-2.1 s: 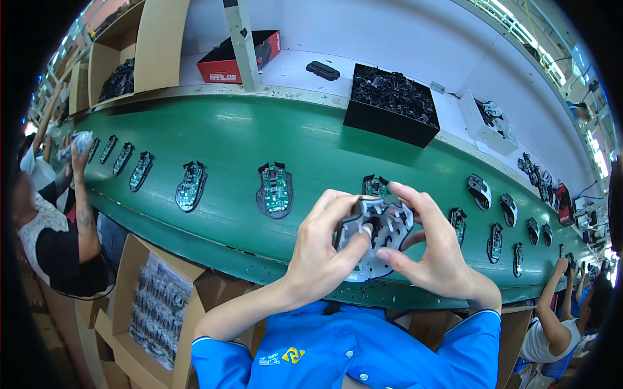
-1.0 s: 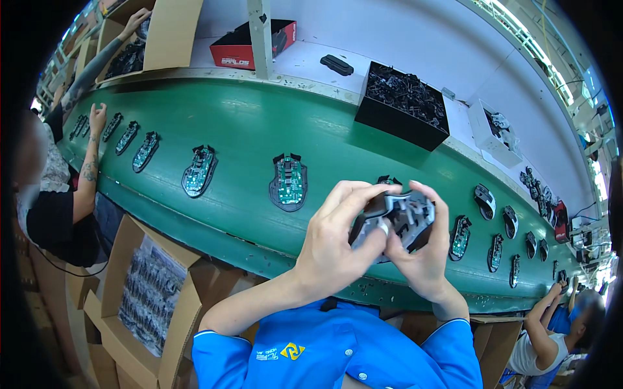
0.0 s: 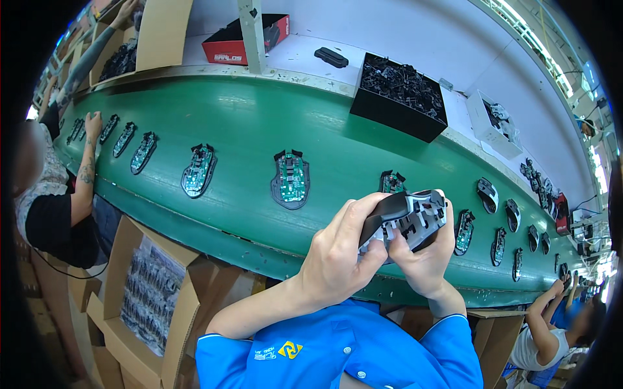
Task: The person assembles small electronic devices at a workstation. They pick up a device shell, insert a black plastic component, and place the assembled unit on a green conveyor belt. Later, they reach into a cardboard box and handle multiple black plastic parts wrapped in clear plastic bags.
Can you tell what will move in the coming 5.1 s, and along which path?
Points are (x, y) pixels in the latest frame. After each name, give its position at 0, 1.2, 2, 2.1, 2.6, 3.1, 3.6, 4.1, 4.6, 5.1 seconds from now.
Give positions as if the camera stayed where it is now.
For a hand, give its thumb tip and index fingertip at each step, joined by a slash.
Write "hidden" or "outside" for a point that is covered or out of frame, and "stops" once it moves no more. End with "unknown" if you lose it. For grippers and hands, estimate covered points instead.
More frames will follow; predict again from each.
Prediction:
black and silver mouse shell: (404, 222) (444, 172) stops
small black plastic piece: hidden hidden (439, 191) (392, 159) (322, 74) (339, 82) hidden hidden hidden hidden
left hand: (372, 239)/(378, 195) (275, 241)/(272, 197) (240, 225)/(241, 193) (250, 222)/(254, 193) (187, 239)/(186, 215) (245, 184)/(255, 163) (460, 307)/(471, 314) (438, 387)/outside (429, 375)/(431, 377) (433, 383)/(443, 384)
right hand: (384, 232)/(415, 193) (456, 225)/(460, 210) (440, 210)/(439, 199) (393, 175)/(391, 166) (323, 93)/(327, 91) (516, 296)/(518, 286) outside outside outside outside

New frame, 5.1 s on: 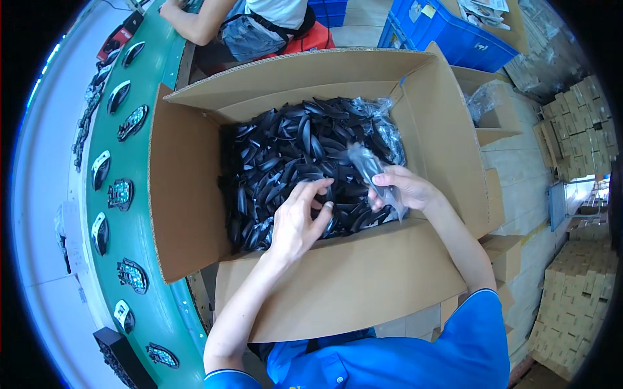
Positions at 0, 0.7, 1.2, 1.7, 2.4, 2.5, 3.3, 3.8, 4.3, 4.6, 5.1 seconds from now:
clear plastic bags: (375, 177) (338, 183) (331, 205) (293, 204) (298, 219) (306, 216) (306, 237) (313, 228) (352, 242) (326, 217) (308, 219)
clear plastic bags: hidden hidden hidden (338, 182) (389, 164) (407, 176) (392, 208) (375, 220) (380, 231) (429, 215) (396, 195)
left hand: (327, 208)/(328, 181) (338, 219)/(323, 185) (326, 216)/(323, 199) (285, 203)/(293, 187) (292, 206)/(304, 193) (298, 201)/(312, 191) (316, 204)/(323, 194) (327, 215)/(334, 200) (343, 249)/(350, 234) (312, 222)/(314, 212) (295, 222)/(296, 214)
right hand: (374, 177)/(367, 186) (338, 222)/(336, 205) (351, 183)/(341, 161) (343, 183)/(339, 175) (405, 136)/(396, 138) (405, 147)/(401, 151) (379, 204)/(391, 207) (358, 206)/(355, 215) (352, 209)/(351, 229) (418, 183)/(422, 182) (403, 213)/(406, 213)

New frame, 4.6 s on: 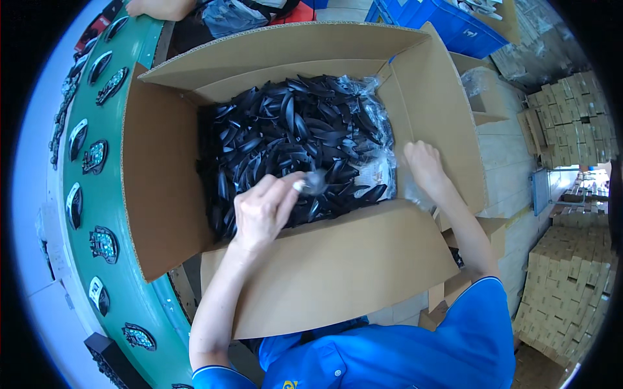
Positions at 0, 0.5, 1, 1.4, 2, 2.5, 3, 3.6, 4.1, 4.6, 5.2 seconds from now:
clear plastic bags: (311, 183) (292, 186) (261, 187) (216, 206) (256, 188) (249, 213) (255, 211) (282, 204) (283, 224) (289, 235) (276, 250)
clear plastic bags: (417, 187) (380, 171) (382, 170) (380, 172) (336, 188) (357, 146) (416, 165) (386, 188) (395, 176) (379, 177) (348, 237)
left hand: (297, 188)/(299, 177) (278, 190)/(280, 180) (254, 180)/(255, 173) (252, 182)/(254, 176) (246, 186)/(249, 179) (211, 186)/(216, 177) (225, 172)/(230, 164) (341, 184)/(341, 173) (293, 194)/(293, 183) (305, 198)/(303, 186) (282, 209)/(279, 207)
right hand: (404, 154)/(408, 154) (388, 189)/(392, 189) (374, 155)/(371, 160) (368, 141)/(357, 142) (310, 174)/(307, 169) (366, 109)/(355, 117) (397, 119)/(393, 129) (368, 167)/(362, 144) (370, 158)/(365, 148) (389, 187)/(391, 171) (308, 225)/(316, 195)

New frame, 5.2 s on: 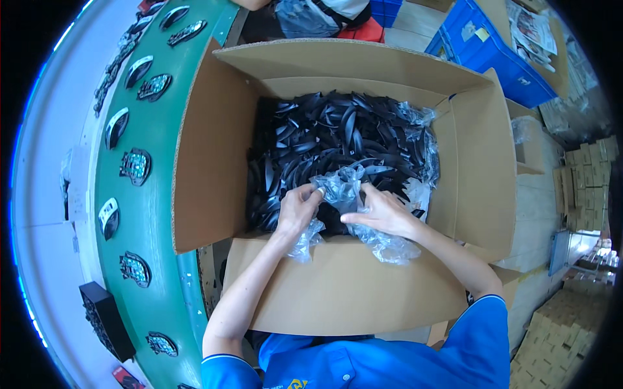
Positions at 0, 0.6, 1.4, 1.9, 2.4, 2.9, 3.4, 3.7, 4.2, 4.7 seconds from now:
clear plastic bags: (307, 236) (299, 233) (306, 228) (271, 185) (273, 184) (276, 238) (309, 246) (301, 245) (303, 254) (301, 252)
clear plastic bags: (382, 238) (372, 238) (370, 218) (352, 192) (390, 184) (409, 181) (387, 212) (379, 220) (359, 206) (408, 213)
black part in clear bag: hidden hidden hidden hidden (353, 204) (353, 204) (356, 215) (341, 198) (323, 196) (385, 204)
left hand: (324, 197)/(320, 196) (318, 190)/(316, 185) (319, 203)/(310, 200) (265, 188)/(263, 187) (257, 186)/(252, 188) (270, 205)/(266, 196) (313, 237)/(306, 227) (300, 228)/(297, 227) (310, 241)/(300, 234) (303, 229)/(299, 220)
right hand: (347, 216)/(360, 193) (344, 209)/(343, 192) (359, 186)/(355, 182) (356, 157)/(354, 149) (383, 144)/(374, 141) (421, 133)/(418, 146) (347, 193)/(352, 185) (357, 182)/(359, 178) (353, 167)/(357, 160) (424, 163)/(420, 161)

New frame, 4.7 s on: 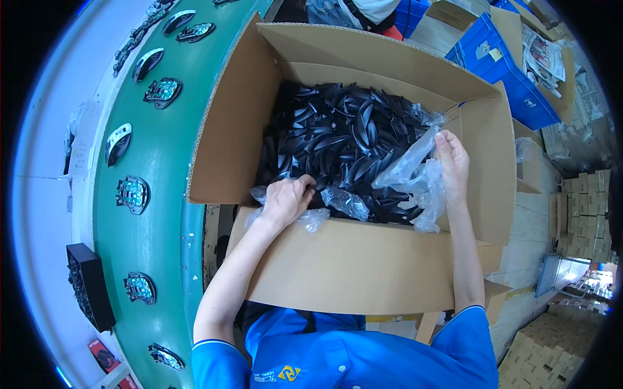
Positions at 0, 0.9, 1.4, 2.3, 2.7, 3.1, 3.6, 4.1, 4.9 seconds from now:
clear plastic bags: (308, 218) (302, 206) (297, 225) (302, 208) (311, 213) (297, 207) (289, 211) (297, 201) (303, 210)
clear plastic bags: (421, 183) (437, 191) (430, 199) (429, 203) (426, 207) (421, 217) stops
black part in clear bag: (346, 202) (331, 177) (312, 180) (308, 169) (323, 179) (315, 179) (318, 159) (317, 164) (317, 180)
left hand: (313, 194)/(310, 186) (296, 162)/(296, 158) (306, 205)/(322, 176) (294, 167)/(294, 168) (306, 165)/(306, 167) (290, 149)/(298, 155) (297, 190)/(287, 173) (293, 176)/(292, 172) (294, 181)/(292, 176)
right hand: (437, 136)/(433, 135) (451, 146)/(442, 145) (440, 153)/(437, 154) (447, 157)/(441, 162) (434, 171)/(437, 176) (416, 185)/(421, 187) (425, 187)/(429, 185) (424, 188)/(430, 179) (420, 188)/(429, 192)

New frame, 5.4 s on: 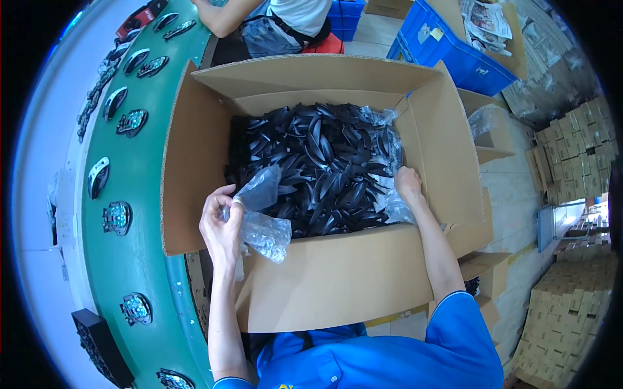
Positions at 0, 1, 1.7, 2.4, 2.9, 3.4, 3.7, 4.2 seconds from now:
clear plastic bags: (263, 226) (313, 235) (301, 223) (281, 224) (285, 226) (283, 226) (282, 233) (277, 242)
clear plastic bags: (397, 204) (398, 250) (397, 205) (386, 211) (391, 214) (389, 192) (409, 193) (381, 207)
left hand: (235, 201)/(234, 208) (315, 213)/(318, 204) (283, 214)/(284, 200) (267, 214)/(270, 204) (259, 215)/(260, 214) (277, 214)/(276, 206) (258, 211)/(260, 211) (257, 215)/(259, 208)
right hand: (396, 172)/(400, 176) (350, 232)/(352, 236) (392, 173)/(397, 180) (352, 180)/(364, 197) (364, 179)/(377, 193) (396, 142)/(398, 157) (414, 151)/(418, 162) (358, 180)/(359, 177)

